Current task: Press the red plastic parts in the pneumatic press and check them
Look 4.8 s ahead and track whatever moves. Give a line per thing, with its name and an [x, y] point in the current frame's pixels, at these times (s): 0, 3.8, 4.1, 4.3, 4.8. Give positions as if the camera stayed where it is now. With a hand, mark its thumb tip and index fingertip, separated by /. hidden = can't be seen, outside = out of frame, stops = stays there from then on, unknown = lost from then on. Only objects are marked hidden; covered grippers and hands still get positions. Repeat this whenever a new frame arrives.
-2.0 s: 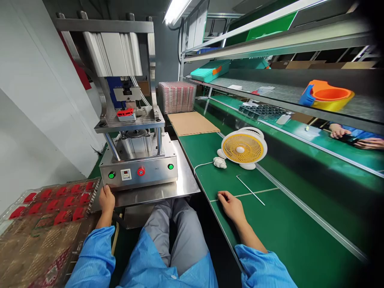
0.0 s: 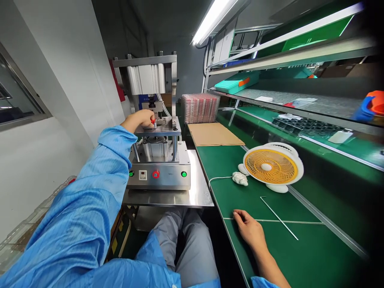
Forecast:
red plastic part: [152, 121] hidden [75, 201] [75, 201] hidden
left hand: [151, 128]/[152, 123] [82, 195]/[84, 198] [114, 183]/[115, 185] [145, 193]/[146, 196] [188, 251]/[185, 250]

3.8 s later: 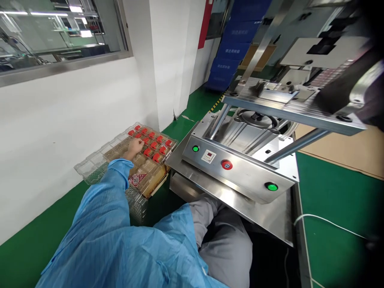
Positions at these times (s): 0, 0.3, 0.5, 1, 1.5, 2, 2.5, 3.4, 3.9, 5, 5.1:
left hand: [145, 142]/[145, 145] [180, 150]/[179, 151] [214, 181]/[214, 184] [222, 246]/[218, 242] [216, 241]/[213, 239] [215, 240]/[212, 238] [214, 239]/[212, 238] [215, 239]/[212, 238] stops

